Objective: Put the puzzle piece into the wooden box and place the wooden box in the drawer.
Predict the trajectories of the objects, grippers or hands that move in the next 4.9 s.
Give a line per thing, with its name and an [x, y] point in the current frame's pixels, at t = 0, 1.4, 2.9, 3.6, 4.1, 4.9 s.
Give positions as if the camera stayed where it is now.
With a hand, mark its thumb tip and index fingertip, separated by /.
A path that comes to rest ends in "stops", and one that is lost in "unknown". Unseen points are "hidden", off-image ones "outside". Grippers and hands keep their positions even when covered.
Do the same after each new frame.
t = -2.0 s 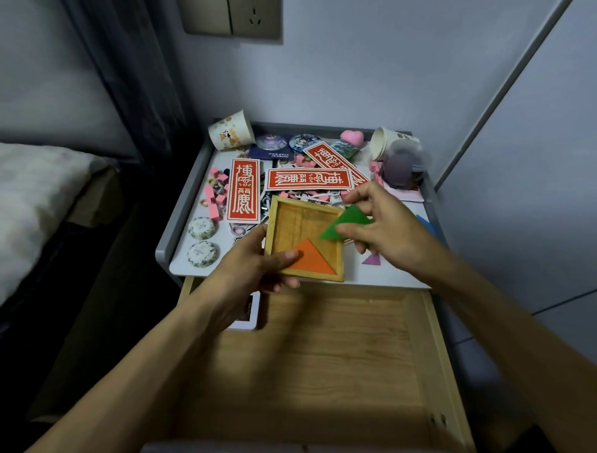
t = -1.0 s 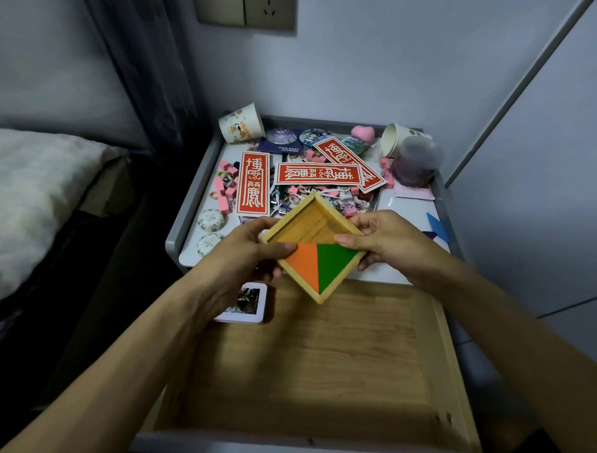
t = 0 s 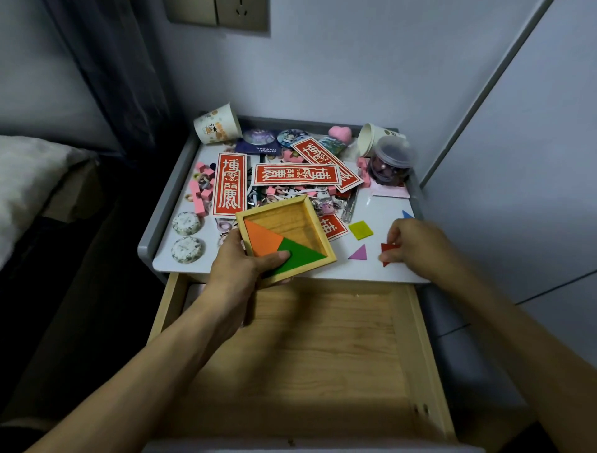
square wooden puzzle tray: [285, 240] [291, 242] [282, 244] [291, 249] [280, 247] [281, 258]
orange triangle puzzle piece: [262, 238] [267, 240] [259, 242] [267, 244] [249, 237] [255, 243]
green triangle puzzle piece: [298, 257] [302, 259] [294, 260] [301, 268] [284, 266] [281, 279]
yellow square puzzle piece: [360, 230] [360, 230] [361, 230] [300, 239] [287, 237] [290, 248]
dark purple triangle puzzle piece: hidden [402, 236] [366, 226] [316, 218] [319, 210] [308, 279]
left hand: [289, 257]/[274, 232] [291, 257]/[277, 232] [283, 259]/[268, 234] [290, 266]/[279, 234] [277, 239]/[275, 231] [282, 248]/[273, 237]
right hand: [377, 257]/[388, 242] [397, 232]/[391, 224] [357, 239]/[361, 221] [296, 228]/[301, 226] [315, 216]/[313, 209] [301, 271]/[294, 266]

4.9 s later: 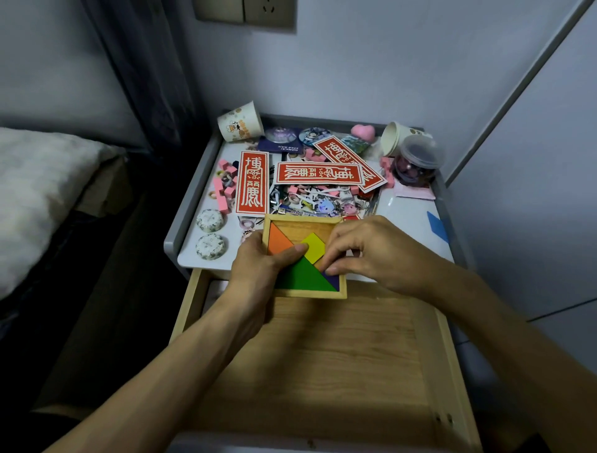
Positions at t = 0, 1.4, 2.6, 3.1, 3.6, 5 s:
square wooden puzzle tray: [304, 257] [306, 253] [312, 258] [326, 263] [320, 267] [318, 266]
orange triangle puzzle piece: [278, 241] [280, 237] [288, 241] [298, 246] [300, 266] [298, 269]
green triangle puzzle piece: [304, 278] [306, 276] [312, 280] [323, 283] [316, 290] [317, 290]
yellow square puzzle piece: [313, 248] [323, 254] [328, 259] [342, 263] [337, 269] [334, 267]
dark purple triangle puzzle piece: [333, 279] [335, 273] [341, 278] [356, 281] [349, 289] [349, 285]
blue parallelogram puzzle piece: [437, 226] hidden [402, 201] [319, 235] [321, 239] [298, 237]
left hand: [305, 247]/[296, 235] [309, 242]/[298, 231] [315, 247]/[305, 238] [320, 255]/[320, 238] [314, 239]/[318, 243] [309, 235]/[314, 238]
right hand: [325, 271]/[318, 266] [393, 227]/[394, 221] [406, 204]/[410, 200] [334, 236]/[334, 233] [336, 235]/[334, 230] [323, 244]/[316, 238]

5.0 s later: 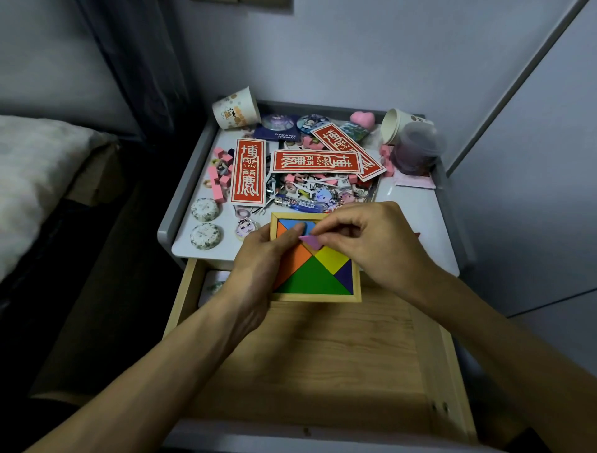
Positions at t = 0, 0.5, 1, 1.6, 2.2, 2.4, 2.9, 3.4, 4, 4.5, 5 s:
square wooden puzzle tray: [314, 257] [313, 252] [305, 250] [308, 254] [303, 252] [300, 253] [278, 263] [248, 355] [226, 351] stops
orange triangle puzzle piece: [294, 260] [292, 258] [274, 234] [279, 237] [274, 236] [272, 237] [253, 246] [227, 348] [208, 346] stops
green triangle puzzle piece: [313, 280] [313, 275] [308, 272] [311, 278] [305, 277] [303, 277] [275, 286] [244, 377] [221, 369] stops
yellow square puzzle piece: [331, 258] [330, 250] [323, 248] [329, 253] [324, 252] [322, 252] [297, 262] [265, 353] [240, 349] stops
dark purple triangle puzzle piece: [345, 276] [345, 267] [338, 264] [340, 270] [335, 269] [333, 269] [309, 286] [274, 374] [246, 367] stops
blue parallelogram puzzle piece: [293, 226] [299, 224] [290, 224] [295, 228] [291, 226] [288, 226] [273, 233] [246, 326] [225, 327] stops
pink triangle puzzle piece: [311, 242] [313, 239] [309, 238] [305, 241] [300, 239] [298, 240] [281, 248] [252, 341] [230, 338] [225, 337] [224, 340]
red triangle puzzle piece: [417, 235] [413, 238] [410, 240] [351, 218] [325, 226] [322, 226] [308, 241] [273, 330] [248, 329] stops
left hand: [305, 225]/[311, 228] [308, 225]/[308, 227] [309, 234]/[301, 227] [323, 251]/[305, 230] [317, 250]/[299, 227] [314, 250]/[300, 229] [275, 269]/[267, 245] [187, 289]/[168, 295] [175, 305]/[178, 308] [178, 306]/[176, 314] [210, 272]/[197, 277]
right hand: [319, 234]/[313, 228] [337, 209]/[335, 205] [396, 259]/[401, 229] [346, 206]/[349, 206] [326, 215]/[333, 216] [324, 231]/[323, 234] [305, 267]/[302, 268] [270, 350]/[273, 359] [249, 343]/[255, 346] [258, 333]/[257, 349] [268, 314]/[276, 319]

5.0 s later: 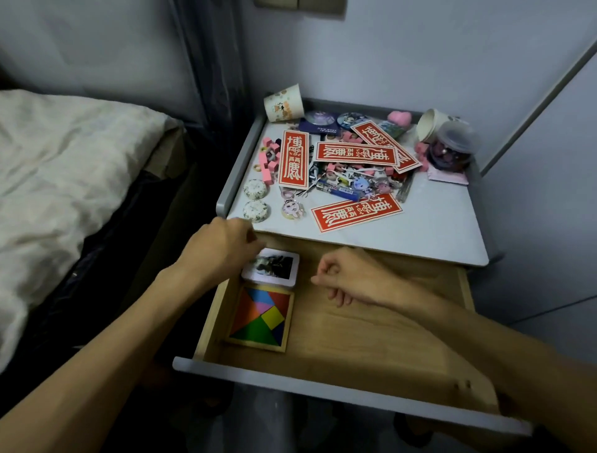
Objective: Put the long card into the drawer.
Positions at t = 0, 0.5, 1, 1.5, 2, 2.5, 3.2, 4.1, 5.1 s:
long red printed card: [294, 160] [299, 156] [294, 138] [313, 172] [326, 179] [337, 193] [327, 185] [294, 159] [339, 207]
long red printed card: [356, 212] [349, 215] [347, 216] [348, 215] [351, 218] [356, 222] [363, 239] [313, 161] [337, 228]
long red printed card: [356, 153] [356, 153] [356, 153] [356, 153] [356, 153] [356, 153] [356, 153] [354, 154] [372, 223]
long red printed card: [385, 144] [385, 144] [385, 144] [385, 144] [385, 144] [385, 144] [385, 144] [374, 132] [428, 225]
left hand: [263, 238]/[251, 242] [313, 165]/[289, 149] [295, 152]/[286, 130] [319, 181]/[315, 176] [329, 195]/[321, 183] [335, 193]/[328, 196] [331, 191]/[332, 198] [300, 167]/[303, 165] [332, 207]/[331, 196]
right hand: [311, 279]/[318, 284] [364, 226]/[362, 193] [363, 223]/[361, 195] [363, 225]/[358, 200] [364, 226]/[358, 200] [365, 235]/[360, 197] [367, 236]/[362, 220] [363, 158]/[384, 140] [393, 196]/[391, 179]

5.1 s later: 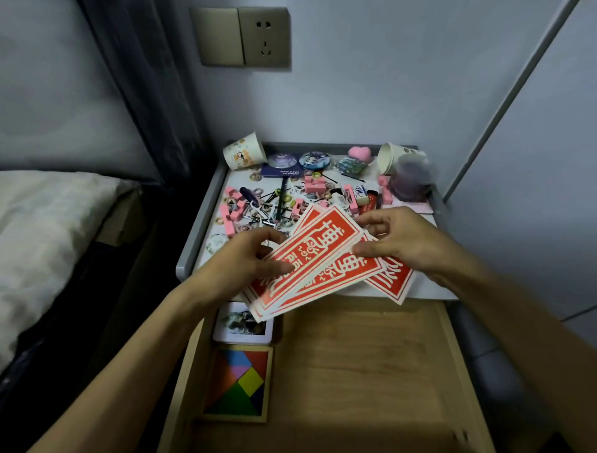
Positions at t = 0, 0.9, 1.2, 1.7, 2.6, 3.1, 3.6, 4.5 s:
long red printed card: [301, 261] [314, 248] [324, 255] [328, 243] [331, 235] [336, 231] [301, 247] [295, 363]
long red printed card: [304, 280] [327, 312] hidden hidden hidden hidden hidden hidden
long red printed card: [336, 274] [344, 207] [361, 212] hidden hidden hidden hidden hidden
long red printed card: [390, 275] [351, 195] [365, 200] hidden hidden hidden hidden hidden
left hand: [291, 265]/[289, 252] [319, 262]/[322, 254] [324, 272]/[326, 254] [322, 284]/[329, 292] [308, 263]/[311, 272] [318, 257]/[311, 255] [292, 254]/[302, 262] [228, 331]/[213, 330]
right hand: [351, 247]/[348, 227] [333, 240]/[327, 233] [338, 222]/[348, 200] [322, 215]/[339, 179] [322, 223]/[355, 185] [333, 219]/[365, 188] [318, 249]/[311, 252] [303, 362]/[303, 363]

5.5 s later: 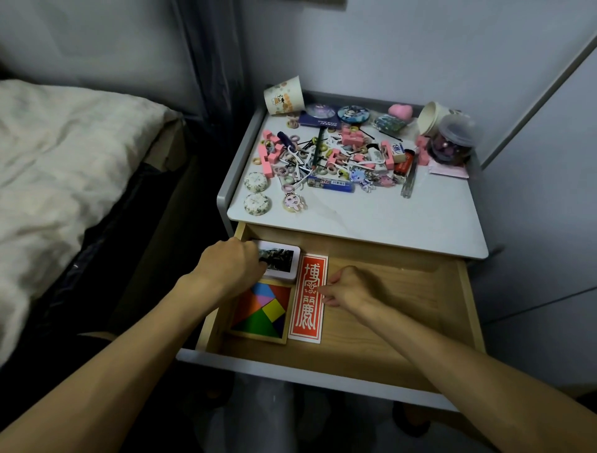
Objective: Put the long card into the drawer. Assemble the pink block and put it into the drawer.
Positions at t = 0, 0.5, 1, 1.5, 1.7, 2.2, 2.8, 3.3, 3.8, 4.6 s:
long pink block: [265, 161] [265, 161] [264, 156] [274, 157] [278, 157] [291, 158] [252, 137] [277, 149] [310, 165] [322, 171]
notched pink block: [387, 155] [387, 155] [389, 146] [378, 146] [383, 134] [407, 129] [352, 121] [369, 118] [416, 132] [414, 156]
left hand: [265, 255]/[250, 256] [284, 197]/[283, 197] [268, 151]/[261, 141] [276, 147]/[263, 142] [282, 140]/[269, 128] [300, 150]/[298, 152] [259, 131]/[259, 129] [284, 143]/[281, 139] [314, 157]/[307, 150] [326, 164]/[322, 155]
right hand: [319, 289]/[329, 283] [349, 239]/[344, 237] [390, 146]/[390, 143] [380, 150]/[387, 152] [385, 137]/[392, 144] [403, 133]/[402, 127] [342, 119]/[347, 129] [356, 121]/[360, 127] [426, 132]/[426, 137] [428, 163]/[427, 161]

